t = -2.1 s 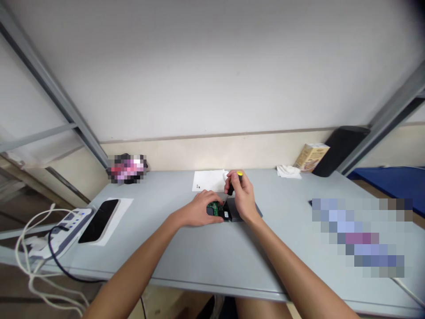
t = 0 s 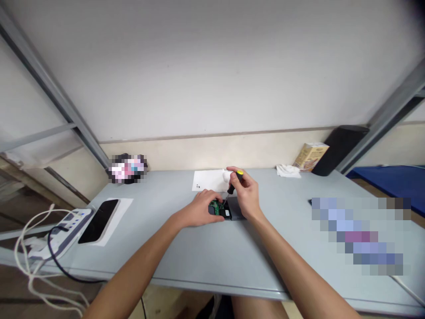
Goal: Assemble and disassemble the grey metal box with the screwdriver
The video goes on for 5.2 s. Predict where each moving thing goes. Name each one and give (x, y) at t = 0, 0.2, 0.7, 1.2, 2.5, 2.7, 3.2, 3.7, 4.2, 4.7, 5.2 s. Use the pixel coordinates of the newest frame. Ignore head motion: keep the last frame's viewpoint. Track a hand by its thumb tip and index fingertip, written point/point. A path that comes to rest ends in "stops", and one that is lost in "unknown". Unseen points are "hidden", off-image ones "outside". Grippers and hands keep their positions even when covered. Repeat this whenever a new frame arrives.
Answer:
right hand: (231, 173)/(226, 170) (229, 174)/(226, 172) (232, 172)/(229, 170) (236, 171)/(231, 172) (236, 172)/(232, 174) (233, 172)/(234, 175) (238, 170)/(233, 171) (239, 169)/(234, 170) (240, 169)/(235, 170) (242, 168)/(237, 172) (237, 171)/(234, 172)

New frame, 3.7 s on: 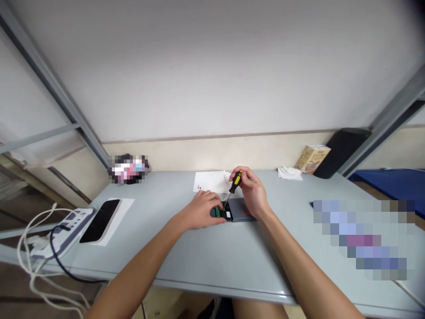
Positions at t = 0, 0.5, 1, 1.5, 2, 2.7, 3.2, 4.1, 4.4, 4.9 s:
right hand: (241, 171)/(235, 172) (241, 171)/(236, 172) (243, 169)/(238, 174) (239, 173)/(236, 174) (234, 175)/(236, 176) (240, 171)/(234, 169) (238, 173)/(234, 168) (245, 170)/(243, 176) (247, 166)/(239, 173) (245, 169)/(239, 173)

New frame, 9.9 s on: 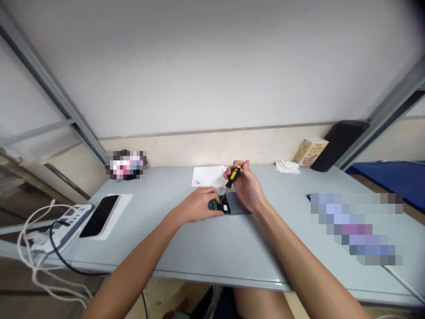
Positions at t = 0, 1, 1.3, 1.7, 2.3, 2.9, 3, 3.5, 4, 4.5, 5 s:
right hand: (244, 160)/(235, 168) (229, 171)/(227, 167) (229, 170)/(228, 171) (230, 169)/(228, 168) (227, 171)/(228, 170) (234, 167)/(227, 165) (233, 166)/(230, 167) (230, 170)/(230, 169) (233, 170)/(228, 163) (228, 172)/(226, 163) (225, 176)/(227, 161)

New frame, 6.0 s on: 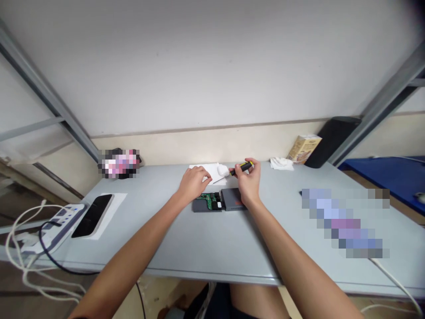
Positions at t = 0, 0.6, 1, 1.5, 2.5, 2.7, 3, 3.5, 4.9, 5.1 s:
black and yellow screwdriver: (235, 171) (219, 176) (216, 179) (213, 181) (203, 177) (207, 178) stops
left hand: (211, 178)/(211, 181) (202, 176)/(205, 181) (198, 183)/(198, 195) (201, 187)/(199, 197) stops
right hand: (236, 164)/(246, 160) (217, 172)/(226, 167) (214, 174)/(223, 169) (210, 179)/(218, 173) (209, 174)/(199, 166) (211, 173)/(208, 173) (209, 174)/(206, 172) (211, 173)/(206, 168) (212, 171)/(212, 171) (214, 170)/(209, 168)

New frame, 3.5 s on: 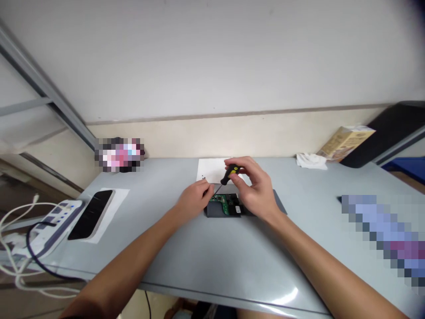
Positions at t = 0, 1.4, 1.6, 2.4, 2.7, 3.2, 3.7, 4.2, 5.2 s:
right hand: (230, 173)/(224, 165) (232, 170)/(231, 170) (235, 168)/(228, 166) (236, 168)/(231, 168) (235, 168)/(228, 164) (227, 175)/(229, 173) (230, 173)/(232, 172) (233, 169)/(227, 165) (232, 168)/(229, 161)

